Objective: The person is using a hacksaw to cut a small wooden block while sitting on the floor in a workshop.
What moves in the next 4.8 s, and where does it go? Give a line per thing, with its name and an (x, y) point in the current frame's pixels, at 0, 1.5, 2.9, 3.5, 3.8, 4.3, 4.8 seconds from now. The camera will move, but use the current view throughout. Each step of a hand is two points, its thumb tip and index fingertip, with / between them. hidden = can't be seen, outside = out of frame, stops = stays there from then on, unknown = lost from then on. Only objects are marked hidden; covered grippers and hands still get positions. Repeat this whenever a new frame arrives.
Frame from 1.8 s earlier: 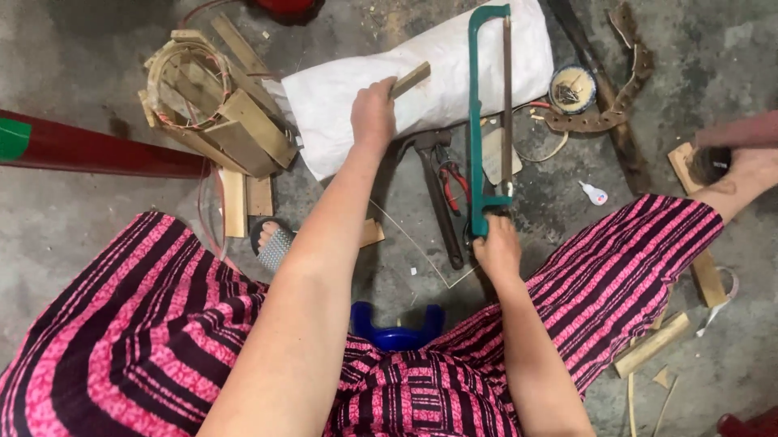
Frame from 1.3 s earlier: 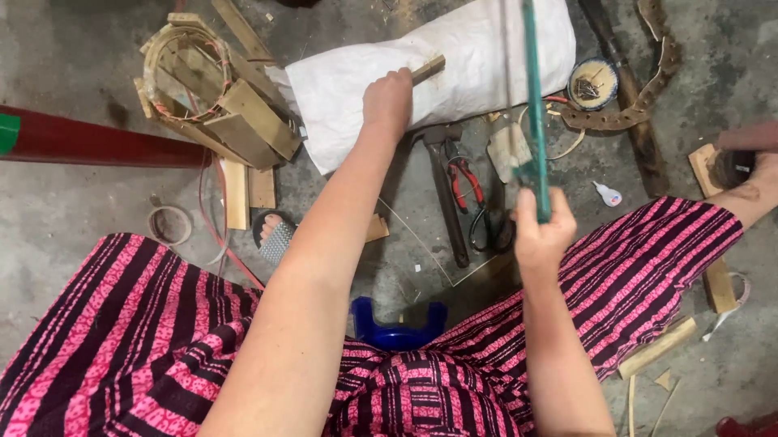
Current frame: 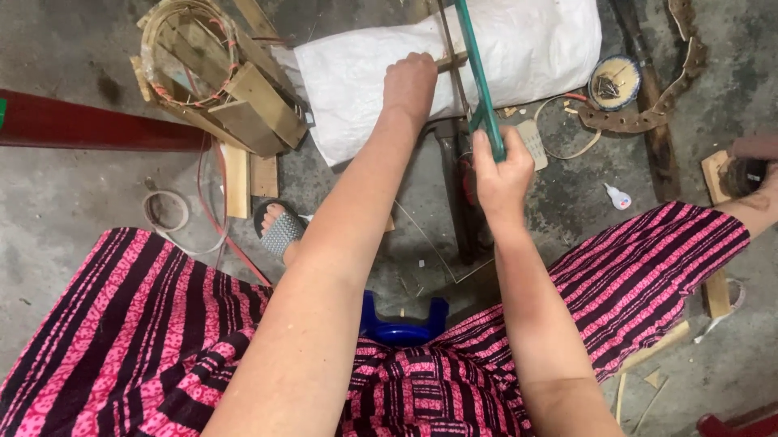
teal hacksaw: (469, 61) (468, 60) (472, 84) (471, 85) (462, 54) (465, 62) (473, 85)
right hand: (480, 143)/(483, 147) (487, 138)/(488, 148) (491, 164)/(494, 171) (490, 164)/(493, 170) (475, 125)/(480, 130) (480, 137)/(484, 143) (490, 166)/(493, 173)

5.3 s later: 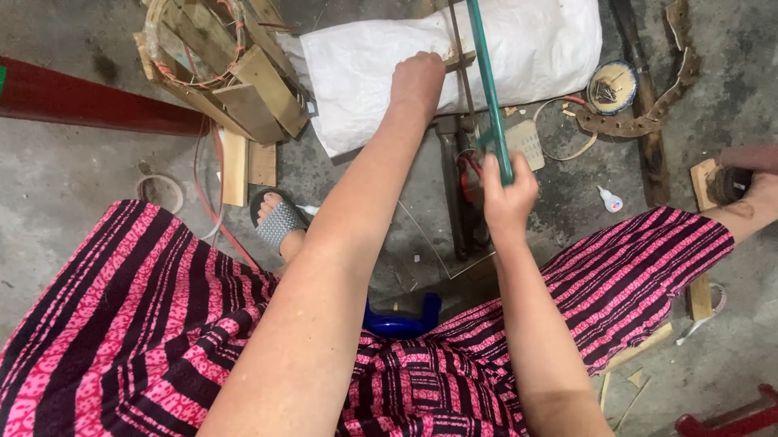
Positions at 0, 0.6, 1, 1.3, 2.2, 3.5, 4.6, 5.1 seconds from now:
teal hacksaw: (480, 75) (474, 42) (477, 69) (472, 38) (474, 54) (474, 34) (480, 103) (473, 57)
right hand: (491, 161)/(492, 167) (482, 110)/(484, 119) (491, 153)/(492, 161) (479, 103)/(482, 110) (484, 129)/(486, 139) (478, 98)/(479, 105) (490, 192)/(490, 196) (480, 129)/(481, 137)

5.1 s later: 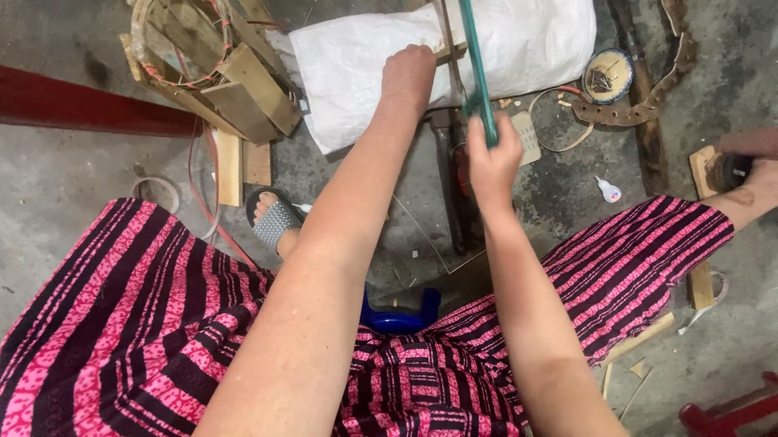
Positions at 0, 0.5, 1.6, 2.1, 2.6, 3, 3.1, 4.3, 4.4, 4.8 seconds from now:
teal hacksaw: (467, 51) (466, 37) (475, 88) (464, 50) (459, 32) (472, 79) (472, 76) (467, 88) (470, 75) (463, 60)
right hand: (476, 124)/(477, 133) (474, 107)/(476, 113) (492, 178)/(491, 181) (478, 124)/(477, 128) (469, 94)/(471, 104) (489, 166)/(487, 166) (490, 163)/(488, 162) (489, 173)/(488, 173) (489, 160)/(487, 163) (479, 127)/(482, 132)

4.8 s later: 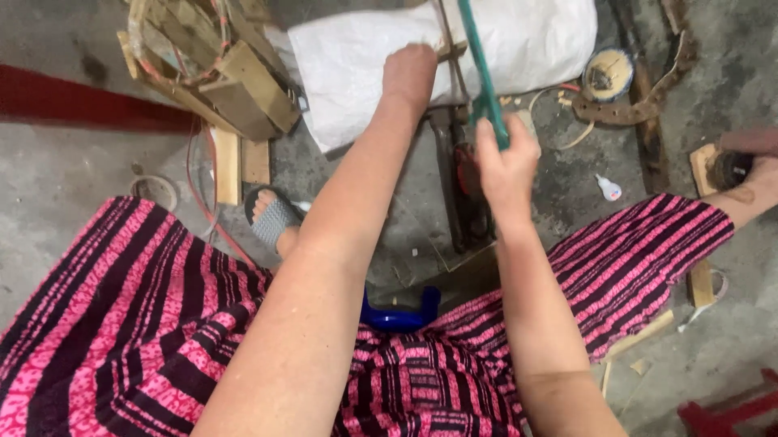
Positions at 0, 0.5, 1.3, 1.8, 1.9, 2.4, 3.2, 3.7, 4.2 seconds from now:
teal hacksaw: (470, 53) (475, 44) (517, 116) (598, 164) (589, 162) (502, 104) (470, 78) (622, 197) (622, 197)
small flat wooden block: (440, 55) (435, 47) (438, 111) (467, 121) (491, 130) (591, 230) (600, 249) (596, 248) (596, 291)
left hand: (421, 57)/(420, 58) (417, 56)/(418, 56) (430, 118)/(427, 106) (458, 140)/(459, 121) (474, 149)/(479, 124) (548, 241)/(587, 224) (553, 247)/(599, 239) (558, 258)/(574, 242) (590, 281)/(575, 292)
right hand: (486, 122)/(488, 128) (486, 109)/(486, 110) (502, 202)/(496, 206) (518, 232)/(512, 240) (511, 229)/(511, 233) (443, 209)/(456, 199) (430, 196)/(443, 186) (609, 227)/(567, 219) (665, 290)/(570, 270)

